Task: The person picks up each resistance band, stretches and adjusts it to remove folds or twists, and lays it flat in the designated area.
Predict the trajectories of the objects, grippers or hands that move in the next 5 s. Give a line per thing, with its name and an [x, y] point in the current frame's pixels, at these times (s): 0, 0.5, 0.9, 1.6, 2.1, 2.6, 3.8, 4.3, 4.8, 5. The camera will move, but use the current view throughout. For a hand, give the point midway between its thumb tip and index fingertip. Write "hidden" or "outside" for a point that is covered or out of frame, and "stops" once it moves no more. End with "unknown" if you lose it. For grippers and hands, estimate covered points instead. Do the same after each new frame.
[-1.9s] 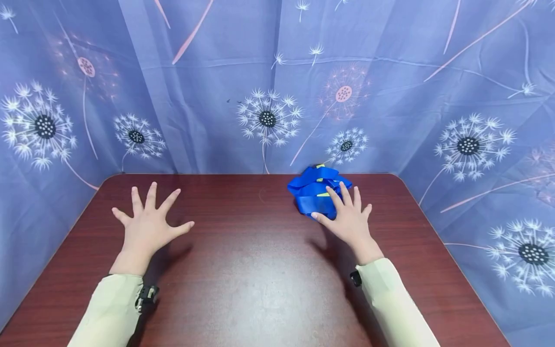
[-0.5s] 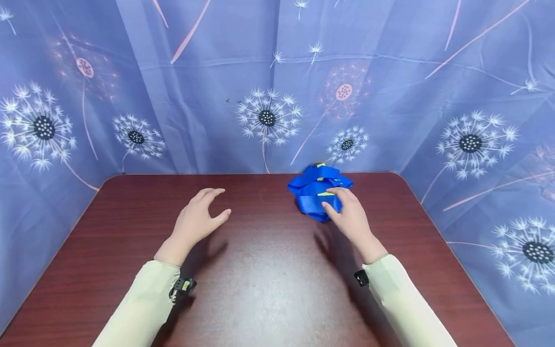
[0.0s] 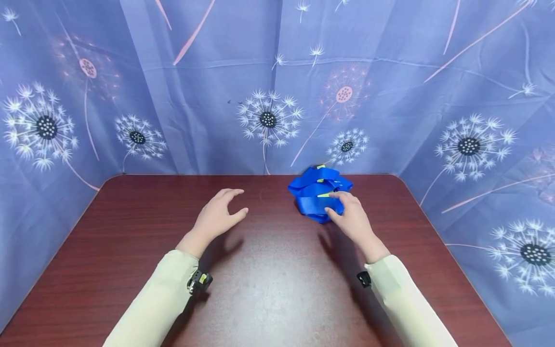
blue resistance band: [314, 202] [314, 202] [314, 202] [317, 202] [318, 190] [310, 189] [289, 207] [276, 220] [259, 234] [257, 235]
left hand: [248, 200] [259, 201] [269, 202] [278, 203] [286, 197] [305, 187] [279, 205] [251, 221] [228, 230] [225, 230]
right hand: [332, 202] [335, 200] [336, 199] [336, 199] [339, 176] [319, 178] [294, 192] [305, 196] [289, 202] [283, 204]

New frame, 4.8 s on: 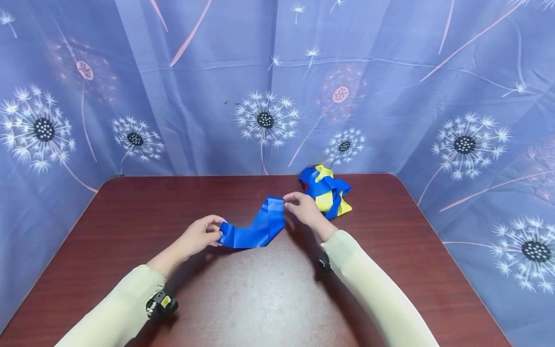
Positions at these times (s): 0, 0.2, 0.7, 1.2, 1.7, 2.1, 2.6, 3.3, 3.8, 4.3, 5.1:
blue resistance band: [258, 234] [255, 236] [251, 234] [246, 235] [246, 231] [255, 238] [254, 238] [255, 238] [256, 236] [257, 234] [258, 239]
left hand: [227, 230] [223, 230] [215, 232] [210, 234] [200, 229] [205, 237] [207, 233] [219, 241] [217, 242] [214, 232] [217, 234]
right hand: [287, 202] [281, 203] [277, 199] [272, 200] [298, 213] [313, 232] [312, 232] [308, 232] stops

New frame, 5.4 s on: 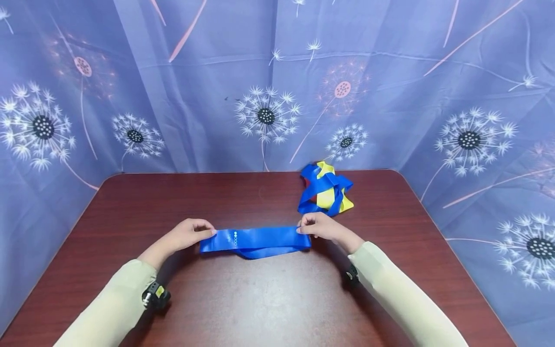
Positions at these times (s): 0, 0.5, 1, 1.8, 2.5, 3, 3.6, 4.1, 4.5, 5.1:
blue resistance band: [256, 239] [251, 240] [255, 239] [254, 245] [252, 244] [253, 245] [253, 245] [252, 248] [252, 252] [252, 260]
left hand: [217, 234] [204, 225] [204, 228] [204, 239] [200, 238] [201, 241] [199, 240] [198, 245] [196, 249] [195, 257]
right hand: [303, 232] [307, 240] [308, 240] [308, 241] [310, 239] [310, 239] [311, 239] [313, 242] [314, 247] [315, 255]

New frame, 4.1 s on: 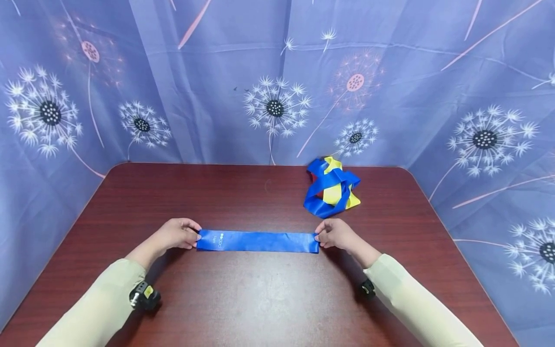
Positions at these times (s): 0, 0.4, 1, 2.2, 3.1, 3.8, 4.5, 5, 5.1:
blue resistance band: [258, 242] [257, 247] [257, 255] [258, 271] [258, 276] stops
left hand: [203, 237] [202, 241] [201, 249] [200, 264] [198, 270] [199, 263] [211, 240] [225, 227] [228, 224]
right hand: [319, 239] [320, 243] [321, 251] [325, 267] [327, 270] [323, 270] [321, 241] [333, 211] [336, 205]

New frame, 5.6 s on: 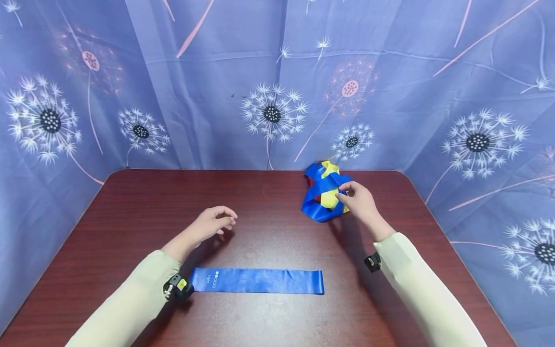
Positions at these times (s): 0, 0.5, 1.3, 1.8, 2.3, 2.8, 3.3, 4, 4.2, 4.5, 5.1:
blue resistance band: [326, 185] [326, 185] [324, 187] [321, 190] [313, 202] [318, 202] [294, 220] [294, 222] stops
left hand: [237, 219] [248, 210] [265, 202] [270, 196] [280, 187] [280, 192] [267, 203] [252, 212] [253, 214] [250, 217] [246, 219]
right hand: [342, 192] [343, 184] [341, 183] [340, 174] [316, 177] [283, 201] [283, 209] [336, 205] [341, 208] [345, 213] [343, 221]

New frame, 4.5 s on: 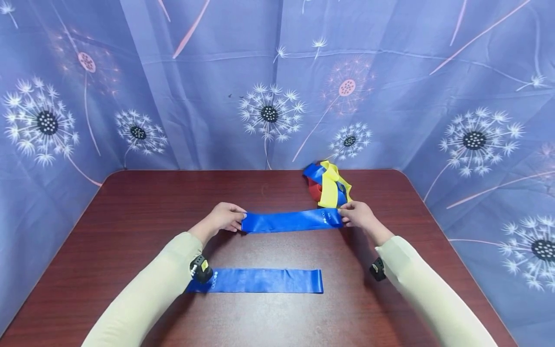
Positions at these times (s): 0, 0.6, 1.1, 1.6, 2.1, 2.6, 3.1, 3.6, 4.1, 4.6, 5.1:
blue resistance band: [292, 222] [290, 225] [284, 229] [277, 231] [272, 232] [264, 236] [261, 241] [259, 247] [256, 251] [256, 255] [257, 258]
left hand: [248, 216] [245, 219] [237, 223] [227, 227] [222, 226] [212, 230] [209, 236] [205, 243] [202, 248] [201, 252] [201, 255]
right hand: [343, 212] [342, 220] [339, 225] [333, 227] [329, 228] [321, 231] [319, 237] [318, 243] [318, 247] [319, 250] [319, 254]

